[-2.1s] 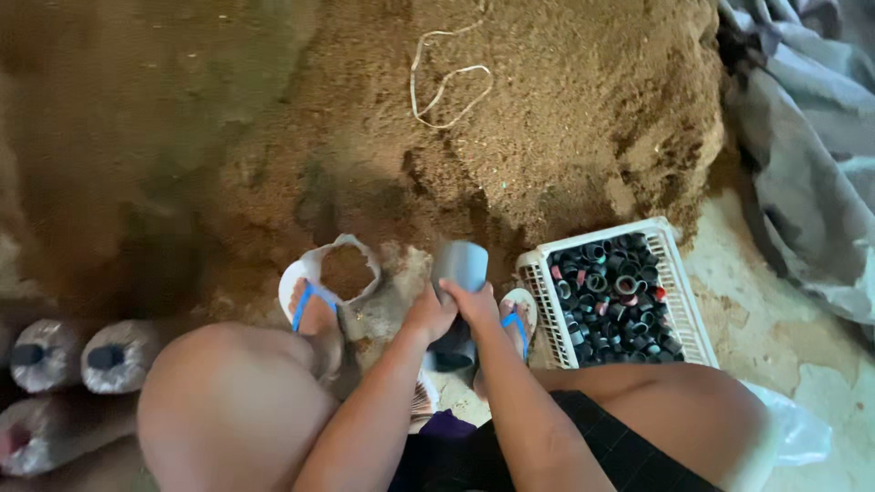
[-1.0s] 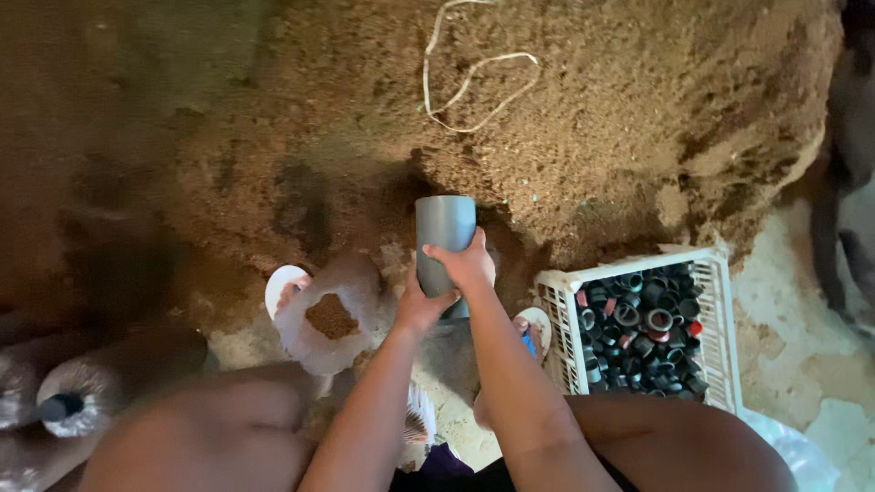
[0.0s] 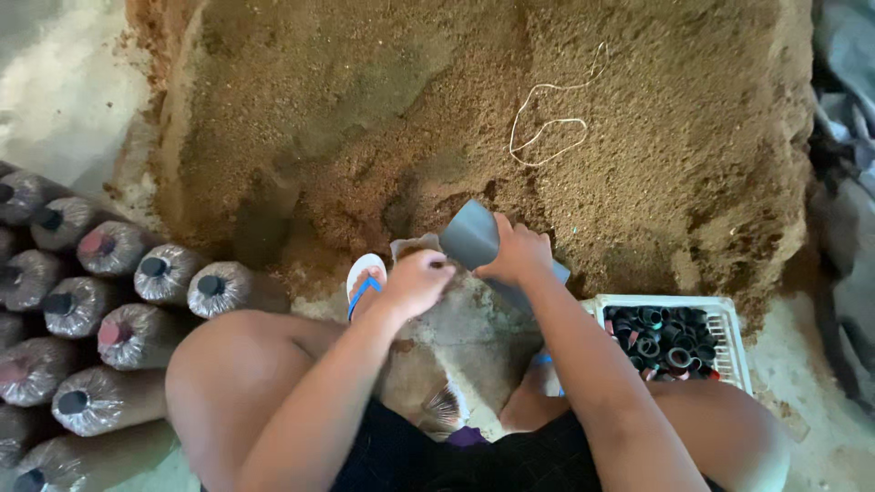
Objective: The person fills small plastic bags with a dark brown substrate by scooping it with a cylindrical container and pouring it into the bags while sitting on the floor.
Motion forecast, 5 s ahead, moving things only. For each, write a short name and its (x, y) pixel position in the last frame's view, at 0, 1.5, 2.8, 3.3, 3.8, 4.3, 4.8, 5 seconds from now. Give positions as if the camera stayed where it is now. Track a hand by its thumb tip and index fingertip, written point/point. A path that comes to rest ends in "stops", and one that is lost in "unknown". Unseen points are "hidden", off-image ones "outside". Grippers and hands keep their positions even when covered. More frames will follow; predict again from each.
gray cylindrical pipe scoop: (500, 256) (492, 229) (506, 267) (495, 333) (497, 337) (545, 316) (530, 275) (518, 252)
left hand: (459, 268)/(447, 260) (402, 266)/(415, 232) (500, 250)/(469, 236) (498, 350)/(472, 317) (501, 353)/(480, 325) (553, 340)/(514, 308) (543, 301)/(502, 286) (528, 276)/(488, 269)
right hand: (476, 271)/(498, 213) (484, 276)/(441, 219) (494, 263)/(539, 225) (485, 313)/(516, 308) (492, 310)/(523, 325) (538, 294)/(569, 316) (520, 257)/(557, 262) (505, 235)/(543, 240)

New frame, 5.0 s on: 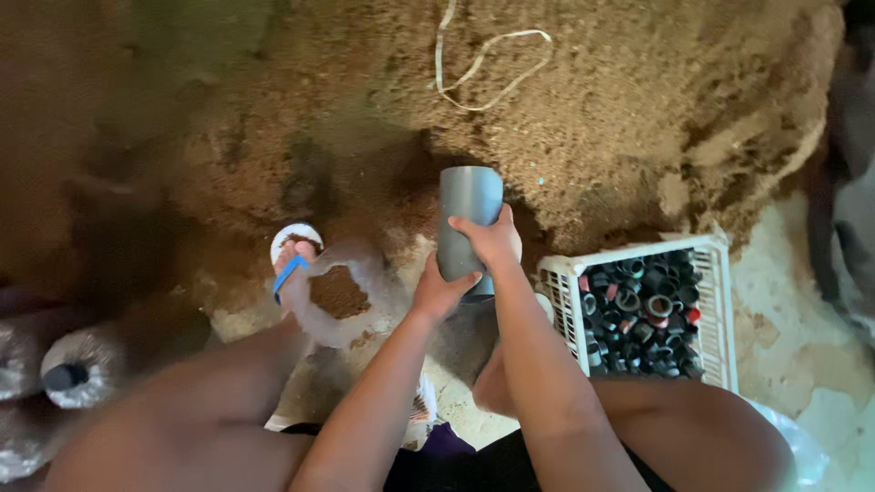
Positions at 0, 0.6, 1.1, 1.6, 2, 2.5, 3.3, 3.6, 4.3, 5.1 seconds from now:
gray cylindrical pipe scoop: (469, 232) (412, 216) (430, 272) (442, 293) (430, 321) (411, 312) (410, 312) (408, 313) (435, 330) (458, 362)
left hand: (483, 270)/(436, 251) (440, 266)/(397, 246) (393, 358)/(381, 305) (326, 322)/(323, 299) (329, 329)/(312, 267) (318, 335)/(313, 270) (322, 325)/(314, 270) (324, 319)/(316, 265) (315, 318)/(317, 293) (437, 363)/(424, 351)
right hand: (448, 219)/(500, 204) (391, 218)/(441, 168) (406, 291)/(427, 203) (411, 342)/(400, 229) (418, 370)/(371, 286) (408, 367)/(337, 294) (412, 365)/(331, 298) (413, 368)/(327, 303) (418, 384)/(364, 291) (427, 349)/(479, 309)

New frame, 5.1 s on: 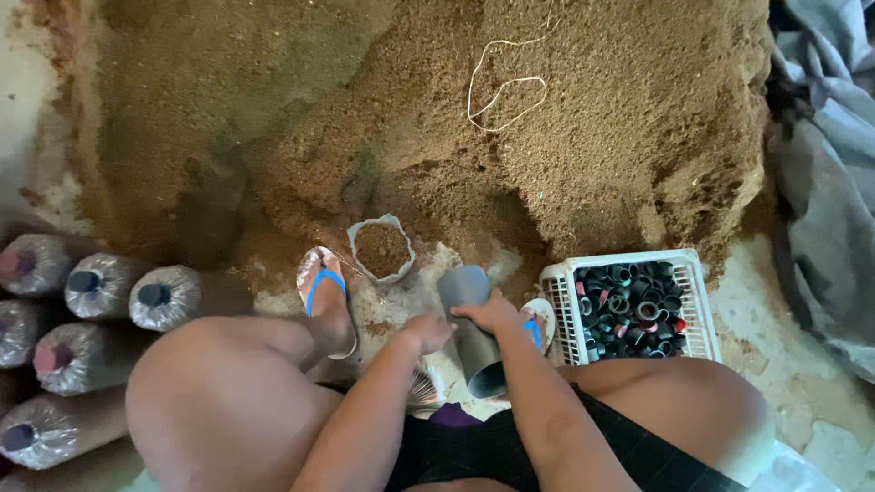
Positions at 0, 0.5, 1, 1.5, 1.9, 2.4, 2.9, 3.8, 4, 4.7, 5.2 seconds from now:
gray cylindrical pipe scoop: (474, 329) (466, 249) (460, 212) (457, 218) (436, 221) (461, 223) (459, 234) (462, 219) (465, 218) (473, 205) (481, 202)
left hand: (456, 326)/(444, 326) (482, 281)/(445, 281) (463, 249)/(437, 248) (470, 271)/(443, 271) (479, 309)/(460, 318) (419, 338)/(406, 323) (385, 259)/(364, 235) (378, 262)/(366, 236) (383, 244)/(374, 224) (462, 216)/(450, 192) (476, 238)/(455, 195)
right hand: (449, 308)/(493, 291) (450, 255)/(495, 238) (437, 215)/(488, 207) (436, 217)/(486, 202) (419, 235)/(462, 193) (437, 248)/(459, 168) (450, 272)/(423, 199) (466, 256)/(424, 201) (469, 250)/(431, 197) (485, 239)/(498, 194) (477, 247)/(481, 232)

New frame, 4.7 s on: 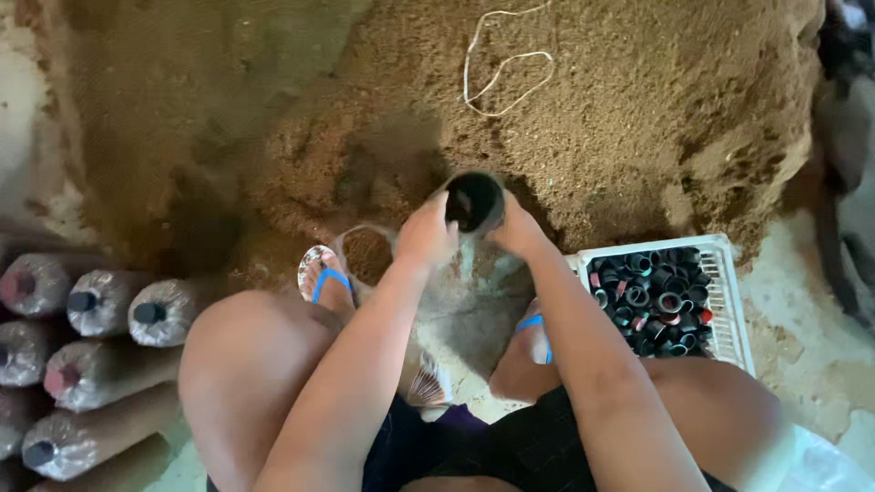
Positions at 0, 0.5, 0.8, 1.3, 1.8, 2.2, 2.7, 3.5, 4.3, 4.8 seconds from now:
clear plastic bag of substrate: (366, 256) (366, 256) (366, 256) (378, 258) (402, 265) (418, 258) (451, 291) (459, 283) (454, 287) (450, 281)
left hand: (455, 220)/(443, 192) (473, 241)/(450, 193) (464, 251)/(443, 209) (355, 242)/(329, 214) (371, 280)/(365, 285) (372, 260)/(373, 282) (435, 292)/(404, 259) (425, 278)/(414, 294) (446, 306)/(434, 264) (439, 284)/(440, 247)
right hand: (486, 236)/(500, 186) (479, 243)/(484, 225) (493, 267)/(503, 272) (393, 265)/(415, 273) (440, 249)/(448, 256) (453, 237)/(454, 245) (483, 280)/(493, 295) (492, 299)/(493, 312) (489, 274)/(501, 295) (460, 278)/(455, 276)

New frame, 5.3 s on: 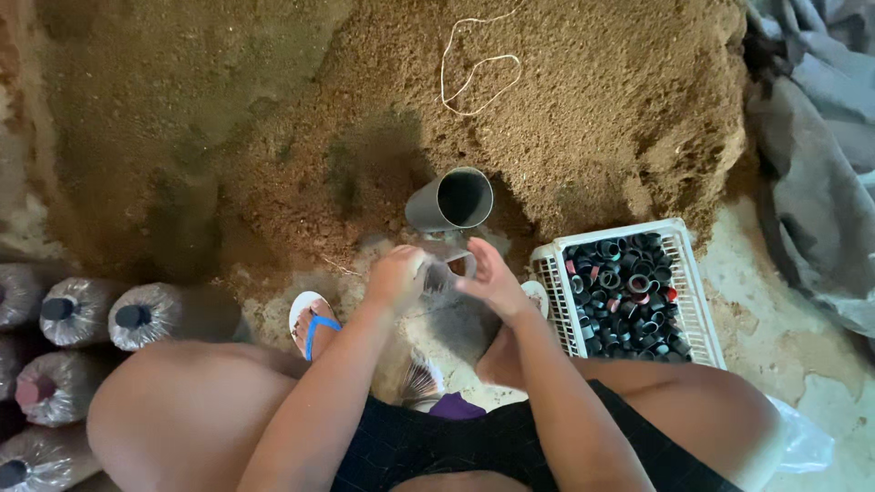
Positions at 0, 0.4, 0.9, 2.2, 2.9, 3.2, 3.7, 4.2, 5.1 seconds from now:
clear plastic bag of substrate: (439, 277) (439, 270) (435, 257) (421, 267) (421, 275) (422, 275) (421, 274) (407, 265) (423, 275)
left hand: (426, 261)/(421, 269) (438, 263)/(432, 245) (434, 252)/(436, 244) (420, 250)/(417, 234) (411, 245)/(393, 235) (407, 257)/(386, 243) (390, 259)/(386, 240) (423, 297)/(414, 273) (417, 269)/(417, 270)
right hand: (452, 285)/(476, 237) (449, 267)/(447, 263) (443, 255)/(450, 226) (425, 259)/(434, 230) (439, 256)/(441, 256) (437, 275)/(448, 256) (464, 260)/(466, 272) (411, 249)/(413, 248) (422, 267)/(425, 266)

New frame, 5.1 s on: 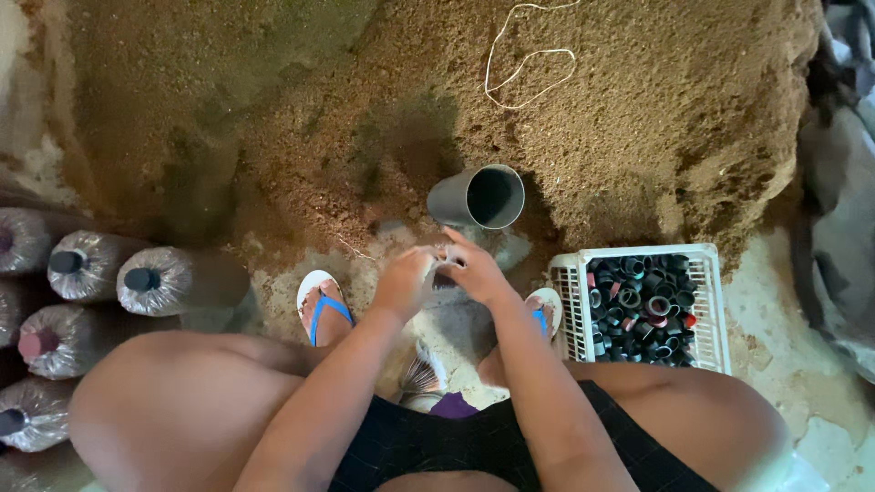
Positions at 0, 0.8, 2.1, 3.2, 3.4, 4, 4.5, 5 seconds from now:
clear plastic bag of substrate: (440, 272) (453, 238) (428, 258) (431, 276) (433, 274) (431, 258) stops
left hand: (436, 266)/(435, 266) (452, 231)/(448, 228) (421, 263)/(419, 254) (387, 312)/(398, 260) (403, 301)/(422, 262) (428, 265)/(423, 272) (407, 258)/(406, 270) (411, 281)/(415, 270)
right hand: (441, 264)/(444, 264) (451, 218)/(450, 208) (440, 262)/(448, 226) (441, 314)/(462, 249) (441, 311)/(462, 248) (422, 294)/(440, 231) (408, 285)/(430, 227) (410, 293)/(442, 236)

